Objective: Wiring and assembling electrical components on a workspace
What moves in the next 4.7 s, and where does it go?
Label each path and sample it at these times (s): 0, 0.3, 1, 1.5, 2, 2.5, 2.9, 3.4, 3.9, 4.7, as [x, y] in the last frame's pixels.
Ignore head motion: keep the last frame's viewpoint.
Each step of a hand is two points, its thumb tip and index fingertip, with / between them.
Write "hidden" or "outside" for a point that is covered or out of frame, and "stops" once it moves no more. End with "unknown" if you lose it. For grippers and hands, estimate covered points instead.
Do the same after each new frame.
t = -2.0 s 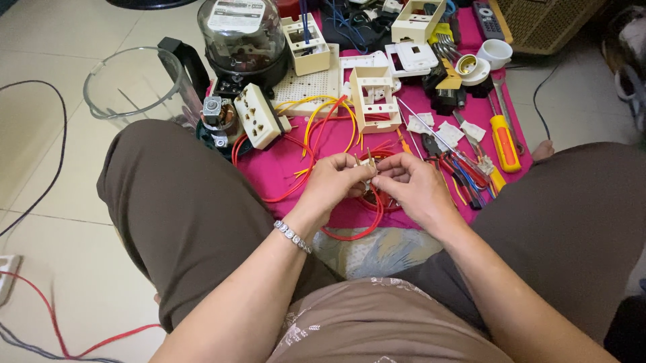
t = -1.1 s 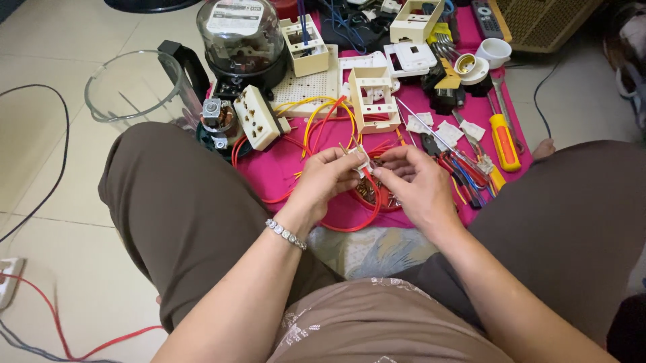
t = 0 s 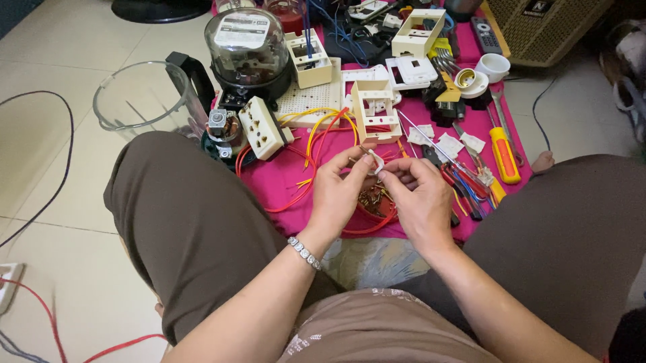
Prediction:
white plug body with red cord: [374, 162] [377, 161] [371, 176] [367, 178] [374, 162] [330, 145] [353, 147] [371, 154] [385, 168] [385, 166]
white plug cover: [472, 142] [472, 142] [472, 142] [472, 142] [472, 142] [471, 141] [469, 148] [444, 131] [429, 149] [405, 173]
left hand: [372, 158]/[374, 143] [376, 159]/[377, 143] [369, 166]/[368, 165] [365, 167]/[364, 171] [382, 172]/[380, 172] [330, 149]/[334, 158] [354, 153]/[355, 145] [370, 167]/[367, 148] [383, 185]/[382, 163] [381, 182]/[377, 162]
right hand: [381, 178]/[386, 172] [379, 175]/[396, 161] [369, 189]/[367, 190] [369, 192]/[363, 193] [379, 172]/[373, 182] [477, 146]/[475, 141] [475, 156]/[478, 152] [444, 147]/[459, 130] [435, 153]/[434, 146] [412, 170]/[412, 159]

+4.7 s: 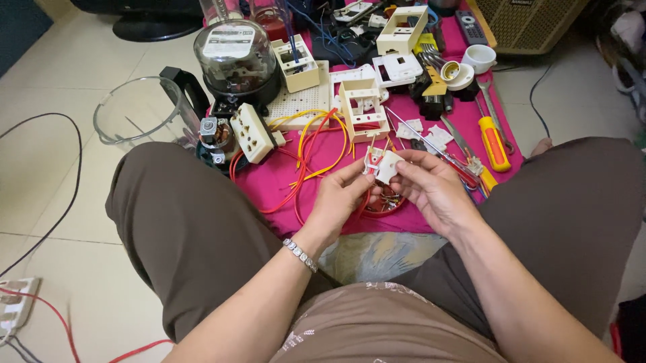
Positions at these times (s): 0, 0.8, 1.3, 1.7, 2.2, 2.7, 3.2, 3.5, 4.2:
white plug body with red cord: [373, 162] [384, 170] [382, 169] [388, 175] [384, 171] [385, 176] [391, 173] [395, 166] [378, 170]
left hand: [370, 178]/[366, 159] [382, 184]/[378, 166] [380, 183]/[378, 170] [388, 190]/[387, 176] [383, 185]/[383, 172] [380, 186]/[380, 182] [393, 199]/[377, 152] [375, 192]/[378, 180] [376, 193]/[376, 159]
right hand: [399, 164]/[400, 154] [394, 168]/[397, 157] [390, 170]/[397, 155] [382, 177]/[387, 165] [385, 169]/[387, 158] [398, 159]/[388, 169] [403, 162]/[398, 153] [407, 160]/[406, 145] [386, 166]/[389, 154]

